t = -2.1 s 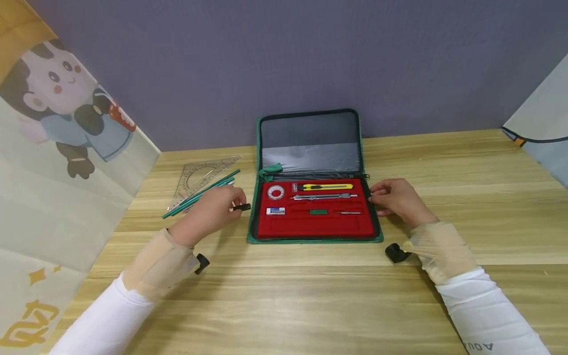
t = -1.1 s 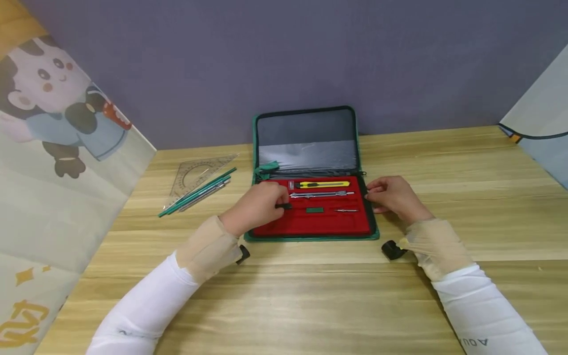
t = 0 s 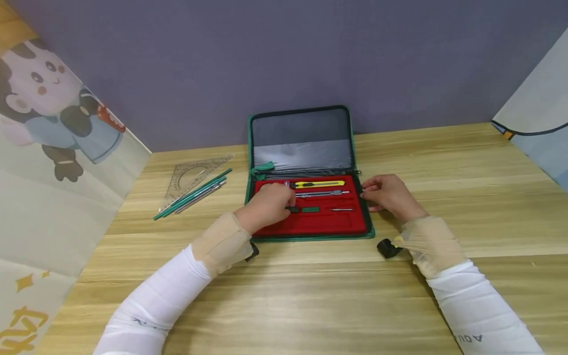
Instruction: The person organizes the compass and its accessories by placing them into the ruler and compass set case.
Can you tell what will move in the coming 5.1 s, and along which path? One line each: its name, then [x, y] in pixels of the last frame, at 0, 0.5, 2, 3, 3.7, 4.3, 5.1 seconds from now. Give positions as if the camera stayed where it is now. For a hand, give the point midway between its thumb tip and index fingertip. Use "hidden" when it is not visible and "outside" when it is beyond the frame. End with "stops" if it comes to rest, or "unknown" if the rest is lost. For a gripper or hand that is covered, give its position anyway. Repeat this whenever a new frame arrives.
left hand: [291, 210] [297, 210] [297, 210] [266, 202] [204, 197] stops

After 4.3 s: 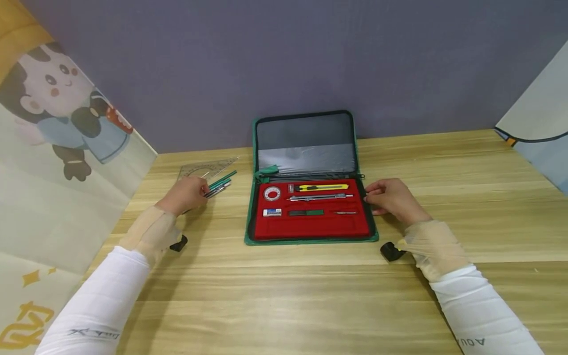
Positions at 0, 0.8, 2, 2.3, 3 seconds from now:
silver metal compass: [211, 193] [211, 196] [220, 197] [226, 198] [261, 195]
left hand: [206, 197] [208, 200] [218, 202] [224, 202] [254, 199]

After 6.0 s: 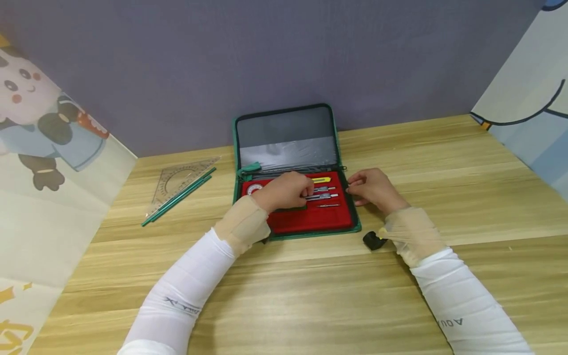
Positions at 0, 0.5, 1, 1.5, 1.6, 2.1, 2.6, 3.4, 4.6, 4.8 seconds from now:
left hand: [310, 200] [310, 200] [311, 200] [314, 199] [313, 198] [284, 189] [221, 184] [183, 195] [185, 200] [189, 199]

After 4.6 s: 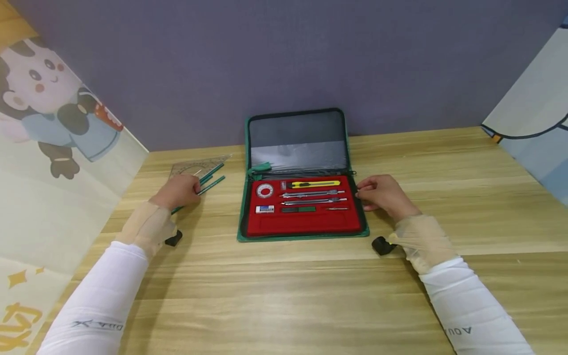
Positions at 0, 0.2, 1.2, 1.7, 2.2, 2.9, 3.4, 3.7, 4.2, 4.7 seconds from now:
green pencil: [197, 194] [202, 193] [246, 192] [278, 200] [301, 214] [305, 222] stops
left hand: [195, 196] [200, 195] [248, 193] [275, 203] [297, 217] [304, 225] stops

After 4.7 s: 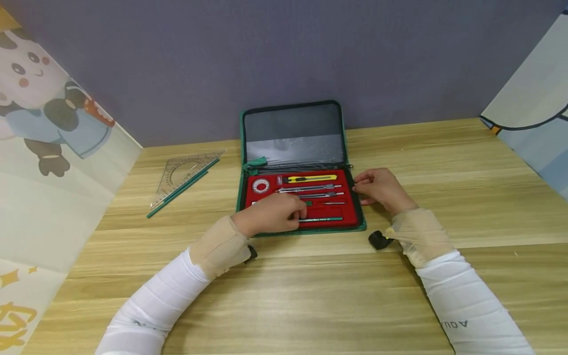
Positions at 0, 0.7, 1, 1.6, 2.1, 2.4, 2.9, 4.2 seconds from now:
green pencil: [177, 194] [177, 194] [177, 194] [177, 194] [185, 188] [189, 185] [182, 190] [184, 190]
left hand: [303, 222] [297, 220] [285, 209] [234, 194] [201, 189] [187, 189] stops

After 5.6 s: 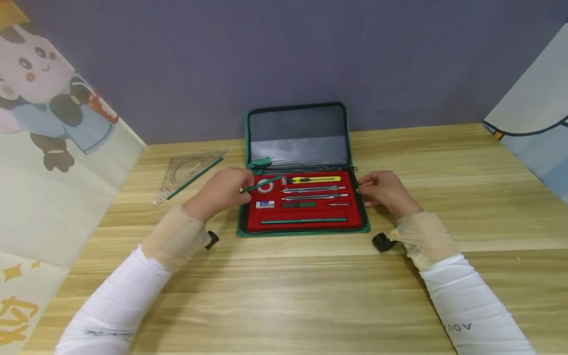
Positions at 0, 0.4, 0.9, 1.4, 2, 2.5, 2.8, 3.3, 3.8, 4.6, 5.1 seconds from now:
green pencil: [248, 189] [264, 197] [279, 205] [292, 213] [303, 217] stops
left hand: [248, 192] [266, 198] [281, 208] [298, 217] [309, 219] [309, 220] [310, 220] [306, 219] [287, 210] [241, 189] [214, 184]

